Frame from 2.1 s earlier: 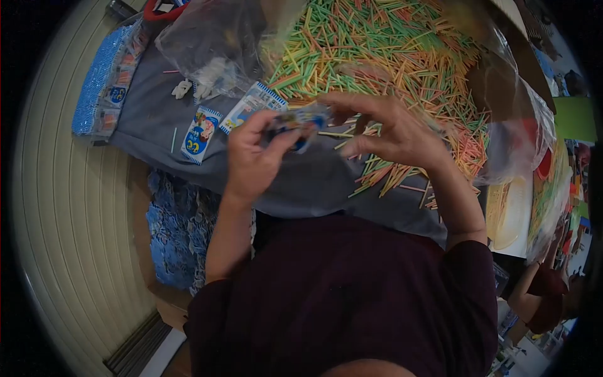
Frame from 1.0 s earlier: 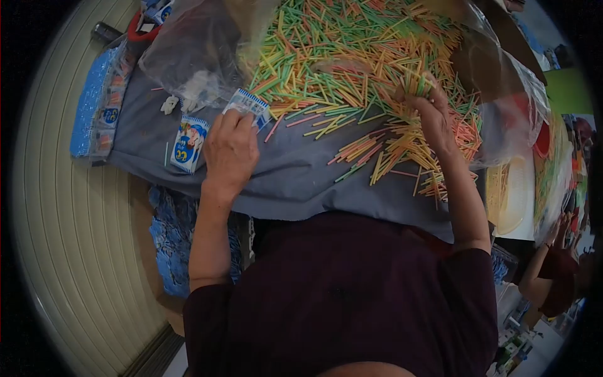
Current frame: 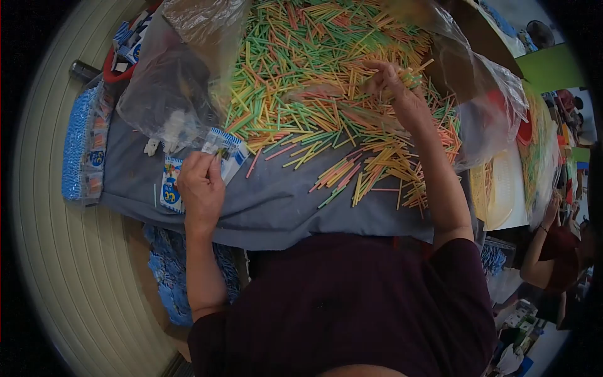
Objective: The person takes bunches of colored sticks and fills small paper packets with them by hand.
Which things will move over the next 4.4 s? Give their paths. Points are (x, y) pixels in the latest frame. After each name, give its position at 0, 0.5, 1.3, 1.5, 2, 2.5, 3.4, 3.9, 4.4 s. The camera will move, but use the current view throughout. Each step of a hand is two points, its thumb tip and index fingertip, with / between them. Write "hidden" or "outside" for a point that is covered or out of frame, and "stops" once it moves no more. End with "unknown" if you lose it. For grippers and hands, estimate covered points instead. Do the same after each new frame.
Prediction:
blue and white paper packet: (220, 148) (221, 151) (337, 124) (339, 123) (305, 150) (168, 189) stops
blue and white paper packet: hidden hidden (216, 163) (216, 163) (216, 163) (216, 163) (220, 150) stops
bunch of colored sticks: (407, 77) (413, 78) (370, 107) (358, 104) hidden hidden hidden hidden hidden
bunch of colored sticks: hidden hidden hidden hidden hidden hidden (328, 113) (316, 101) (368, 75)
left hand: (216, 160)/(215, 159) (215, 170)/(214, 165) (341, 132)/(340, 119) (342, 133)/(344, 117) (318, 146)/(320, 126) (173, 192)/(167, 171) (232, 171)/(228, 157) (226, 159)/(225, 156) (222, 167)/(220, 162)
right hand: (385, 69)/(364, 67) (405, 67)/(376, 62) (373, 87)/(321, 107) (348, 111)/(306, 89) (326, 127)/(308, 112) (349, 173)/(313, 159) (329, 125)/(330, 113) (342, 113)/(336, 98) (345, 83)/(336, 78)

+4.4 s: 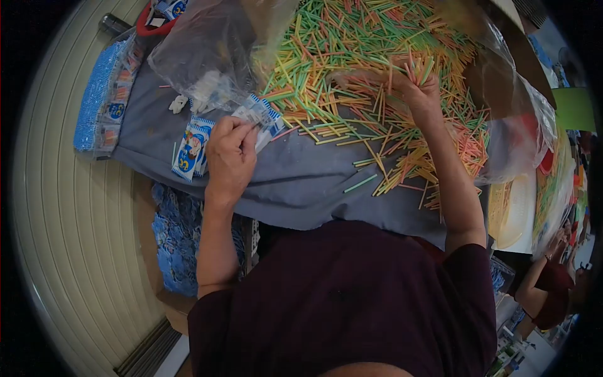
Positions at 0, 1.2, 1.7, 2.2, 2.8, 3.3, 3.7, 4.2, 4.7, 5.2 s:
blue and white paper packet: (253, 117) (407, 94) (409, 81) (381, 95) (200, 139) (196, 148) stops
blue and white paper packet: hidden (247, 129) (247, 129) (247, 129) (247, 129) (253, 117) stops
bunch of colored sticks: (415, 72) (460, 81) hidden hidden hidden hidden hidden hidden hidden hidden
left hand: (253, 134)/(253, 129) (402, 109)/(397, 99) (407, 81)/(408, 78) (361, 99)/(368, 87) (207, 154)/(198, 135) (266, 138)/(264, 127) (259, 128)/(259, 119) (261, 132)/(261, 125) (255, 137)/(258, 130) (254, 131)/(250, 126)
right hand: (392, 74)/(383, 68) (458, 61)/(432, 60) (447, 58)/(404, 42) (383, 108)/(379, 86) (364, 108)/(362, 99) (384, 77)/(391, 58) (425, 88)/(420, 58) (407, 92)/(403, 78) (434, 74)/(429, 67) (432, 60)/(418, 66)

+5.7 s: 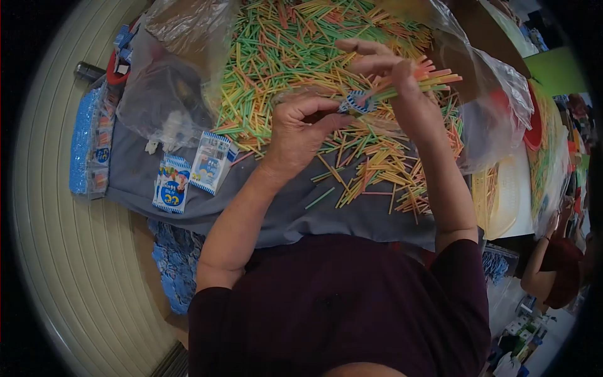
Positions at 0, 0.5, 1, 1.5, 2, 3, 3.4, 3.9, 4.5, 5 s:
blue and white paper packet: (351, 107) (361, 89) (303, 150) (274, 169) (173, 187) stops
blue and white paper packet: (211, 162) (211, 162) (211, 162) (211, 162) (211, 162) (214, 153) (212, 149) (211, 152) (324, 113) (359, 93)
bunch of colored sticks: (413, 81) (381, 73) hidden hidden hidden hidden hidden hidden hidden hidden
bunch of colored sticks: hidden hidden hidden hidden hidden (412, 68) (426, 56) (402, 68) (413, 78) (397, 70)
left hand: (349, 119)/(346, 108) (355, 85)/(359, 76) (285, 135)/(294, 135) (255, 169)/(263, 164) (166, 192)/(164, 181) (220, 163)/(217, 159) (213, 159)/(212, 156) (206, 166)/(205, 163) (318, 128)/(315, 118) (355, 99)/(353, 90)
right hand: (418, 70)/(351, 64) (396, 49)/(359, 20) (331, 107)/(296, 93) (295, 172)/(276, 150) (266, 195)/(252, 188) (408, 76)/(405, 61) (403, 43)/(396, 45) (373, 65)/(372, 68) (412, 50)/(374, 58) (379, 49)/(344, 67)

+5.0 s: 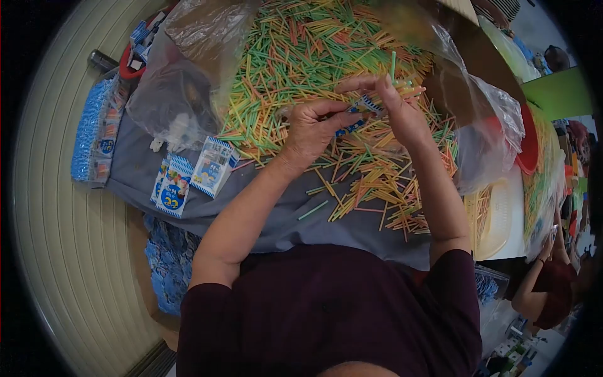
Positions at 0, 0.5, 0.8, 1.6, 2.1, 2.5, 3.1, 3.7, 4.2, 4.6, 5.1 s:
blue and white paper packet: (358, 113) (374, 96) (359, 100) (308, 124) (291, 163) (278, 200) (214, 204) (175, 181) (174, 187) stops
blue and white paper packet: (213, 167) (213, 167) (213, 167) (213, 167) (213, 167) (213, 167) (213, 167) (213, 167) (213, 167) (231, 172) (234, 162)
left hand: (354, 118)/(353, 110) (369, 101)/(370, 89) (350, 101)/(354, 92) (292, 130)/(301, 121) (264, 174)/(260, 164) (258, 215)/(249, 198) (203, 220)/(193, 212) (175, 179)/(155, 159) (226, 172)/(213, 146) (224, 171)/(215, 150) (246, 177)/(238, 169)
right hand: (379, 73)/(346, 87) (416, 51)/(390, 25) (381, 63)/(351, 46) (329, 99)/(317, 75) (332, 122)/(334, 84) (277, 202)/(253, 193) (248, 224)/(243, 221) (339, 164)/(337, 160) (319, 191)/(318, 187) (338, 174)/(338, 168) (398, 95)/(419, 103)

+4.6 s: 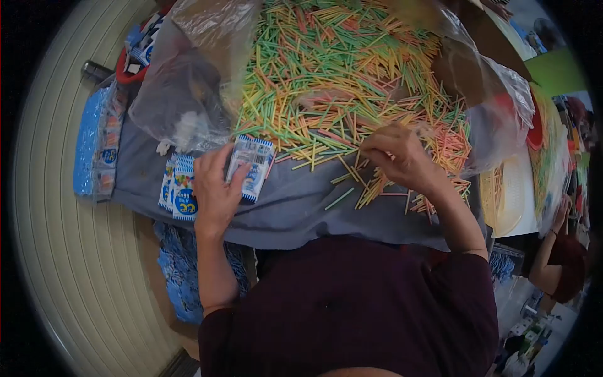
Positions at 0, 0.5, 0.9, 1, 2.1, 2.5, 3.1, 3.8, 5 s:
blue and white paper packet: (251, 167) (253, 156) (251, 158) (249, 156) (251, 159) (267, 152) (332, 126) (342, 127) (343, 171)
bunch of colored sticks: hidden hidden hidden hidden (416, 85) (430, 92) (382, 103) hidden hidden
left hand: (243, 166)/(231, 145) (267, 171)/(258, 163) (251, 169)/(251, 172) (255, 169)/(253, 171) (245, 176)/(245, 170) (258, 166)/(255, 162) (325, 146)/(321, 140) (326, 145)/(326, 131) (340, 178)/(344, 164)
right hand: (366, 158)/(365, 153) (410, 78)/(430, 85) (427, 84)/(430, 77) (434, 83)/(435, 72) (404, 80)/(398, 71) (409, 76)/(391, 70) (371, 78)/(325, 92) (350, 110)/(309, 59) (375, 164)/(378, 151)

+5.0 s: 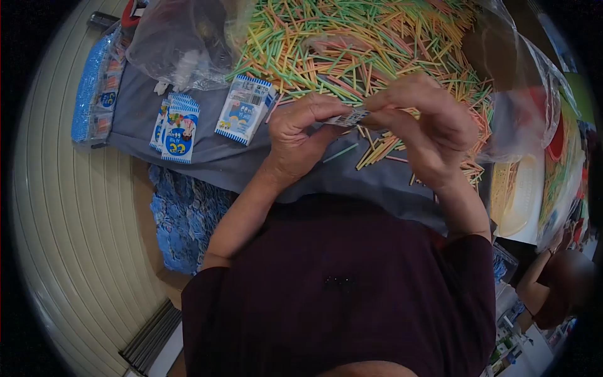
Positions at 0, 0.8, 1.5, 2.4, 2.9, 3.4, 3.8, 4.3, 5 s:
blue and white paper packet: (347, 118) (182, 129) stops
blue and white paper packet: (244, 109) (244, 109) (250, 99) (251, 101) (252, 101) (248, 101) (350, 67) (375, 66) (324, 97)
bunch of mostly orange sticks: hidden hidden hidden (447, 44) (459, 37) (457, 43) (486, 42) (404, 52) hidden
left hand: (344, 128)/(350, 111) (174, 134)/(166, 126) (254, 110)/(251, 106) (256, 122)/(255, 114) (250, 124)/(249, 117) (244, 121)/(238, 115) (336, 82)/(333, 70) (369, 81)/(374, 66) (330, 107)/(330, 93)
right hand: (386, 111)/(391, 92) (393, 95)/(389, 72) (443, 34)/(449, 34) (443, 53)/(453, 47) (442, 36)/(436, 38) (442, 27)/(425, 20) (495, 25)/outside (388, 45)/(350, 17) (338, 88)/(325, 72)

